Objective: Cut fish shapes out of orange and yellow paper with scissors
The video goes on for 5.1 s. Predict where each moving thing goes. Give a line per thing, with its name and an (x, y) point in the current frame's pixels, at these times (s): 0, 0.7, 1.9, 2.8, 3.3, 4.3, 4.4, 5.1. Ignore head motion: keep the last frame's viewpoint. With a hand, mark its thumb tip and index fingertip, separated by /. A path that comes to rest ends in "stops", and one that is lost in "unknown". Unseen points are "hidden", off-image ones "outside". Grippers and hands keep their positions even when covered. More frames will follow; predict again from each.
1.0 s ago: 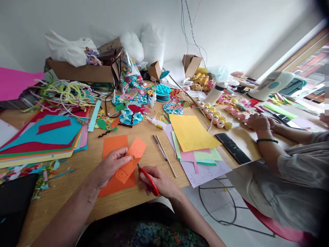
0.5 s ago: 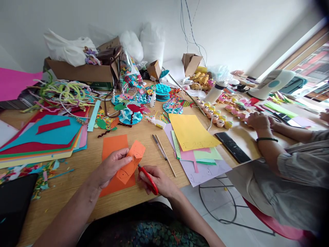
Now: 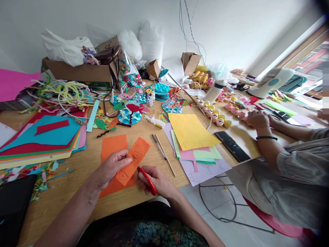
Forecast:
red-handled scissors: (147, 178) (147, 179) (148, 175) (156, 158) (142, 166) (140, 169) (143, 171) (149, 175)
large orange paper sheet: (115, 164) (115, 164) (115, 164) (115, 164) (115, 164) (79, 163) (39, 145) (35, 127)
notched orange paper piece: (125, 174) (127, 175) (131, 174) (146, 165) stops
left hand: (136, 160)/(135, 161) (138, 162)/(139, 161) (141, 162)/(142, 161) (133, 158)/(133, 153) (90, 169)/(89, 158) (73, 157)/(72, 140) (34, 142)/(25, 123) (38, 128)/(36, 127)
right hand: (137, 172)/(142, 184) (138, 172)/(144, 183) (139, 169)/(145, 179) (152, 165)/(154, 165) (138, 171)/(138, 168) (136, 172)/(137, 172) (138, 173)/(138, 173) (143, 176)/(143, 177)

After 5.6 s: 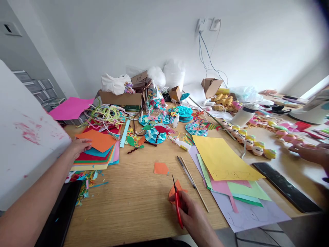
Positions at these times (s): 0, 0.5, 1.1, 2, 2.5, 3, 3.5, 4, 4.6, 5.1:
red-handled scissors: (177, 203) (186, 200) (186, 203) (181, 172) (175, 163) (172, 159) (174, 158) (176, 160) (175, 163) (176, 193)
small orange paper piece with fish drawing: (161, 168) (161, 168) (161, 168) (162, 169) (163, 164) (160, 160) (156, 159) (158, 161) (157, 162) (146, 158)
right hand: (172, 203)/(171, 206) (182, 201)/(181, 201) (188, 209)/(185, 203) (179, 180)/(179, 176) (169, 168)/(172, 165) (162, 164)/(167, 159) (163, 164)/(167, 157) (164, 166)/(168, 160) (163, 169)/(167, 162) (167, 186)/(172, 196)

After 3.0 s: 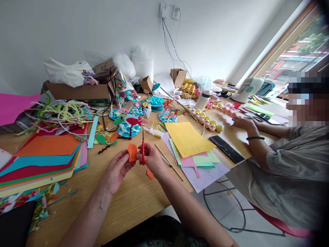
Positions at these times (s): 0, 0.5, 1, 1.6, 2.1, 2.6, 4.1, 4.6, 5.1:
red-handled scissors: (143, 149) (144, 147) (145, 149) (144, 152) (147, 179) (149, 153) (142, 186) stops
small orange paper piece with fish drawing: (132, 152) (126, 152) (127, 154) (125, 155) (112, 153) (128, 155) (122, 151) (124, 152) (125, 153)
left hand: (129, 153)/(132, 150) (130, 153)/(130, 147) (126, 156)/(131, 152) (130, 162)/(131, 163) (120, 161)/(120, 162) (134, 163)/(134, 169) (130, 162)/(129, 162) stops
right hand: (134, 156)/(139, 149) (133, 155)/(137, 148) (133, 158)/(138, 150) (131, 160)/(137, 153) (137, 175)/(143, 183) (136, 161)/(141, 154) (132, 180)/(140, 190) (136, 180)/(144, 191) (135, 181)/(141, 192)

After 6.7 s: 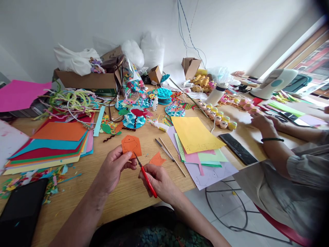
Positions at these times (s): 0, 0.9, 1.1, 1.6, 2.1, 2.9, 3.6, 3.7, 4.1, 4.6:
red-handled scissors: (146, 177) (146, 177) (146, 177) (146, 177) (147, 177) (149, 180) (151, 180) stops
small orange paper piece with fish drawing: (131, 146) (132, 147) (132, 148) (133, 148) (133, 150) (134, 151) (136, 152) (138, 152) stops
left hand: (135, 153)/(135, 153) (135, 153)/(135, 155) (135, 154)/(135, 154) (136, 153)/(136, 155) (135, 151)/(136, 149) (137, 151)/(135, 149) (140, 153)/(137, 150) (141, 153)/(139, 150) (143, 154)/(141, 152) (142, 155)/(141, 155)
right hand: (138, 172)/(143, 181) (139, 172)/(143, 182) (138, 172)/(142, 182) (139, 171)/(142, 182) (140, 172)/(144, 183) (141, 174)/(141, 183) (144, 173)/(139, 181) stops

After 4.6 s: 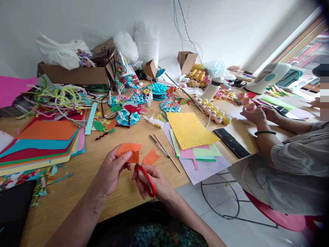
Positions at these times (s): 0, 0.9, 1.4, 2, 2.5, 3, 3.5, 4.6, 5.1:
small orange paper piece with fish drawing: (130, 152) (130, 152) (131, 152) (131, 153) (132, 153) (132, 155) (136, 154) (140, 154) (140, 154)
left hand: (134, 153)/(133, 153) (136, 151)/(135, 151) (136, 152)/(135, 153) (137, 153)/(135, 153) (137, 153)/(134, 154) (132, 150)/(130, 153) (136, 152)/(136, 155) (140, 152)/(137, 158) (140, 153)/(137, 159)

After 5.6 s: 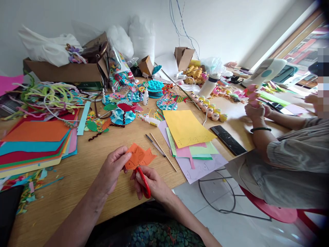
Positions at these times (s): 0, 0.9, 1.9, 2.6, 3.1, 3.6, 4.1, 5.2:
red-handled scissors: (143, 181) (144, 181) (146, 183) (147, 185) (148, 185) (150, 187) (144, 181) (145, 181)
small orange paper piece with fish drawing: (134, 156) (134, 157) (132, 162) (133, 164) (133, 164) (130, 169) (130, 157) (128, 161)
left hand: (134, 154)/(130, 161) (135, 154)/(131, 162) (133, 157)/(127, 164) (134, 159)/(133, 164) (134, 160)/(134, 164) (134, 163)/(130, 168) (130, 154)/(130, 156) (134, 155)/(132, 157)
right hand: (135, 172)/(130, 181) (136, 172)/(132, 181) (137, 176)/(134, 186) (138, 177)/(132, 186) (140, 178)/(134, 187) (139, 181)/(142, 190) (136, 172)/(131, 181) (136, 175)/(132, 184)

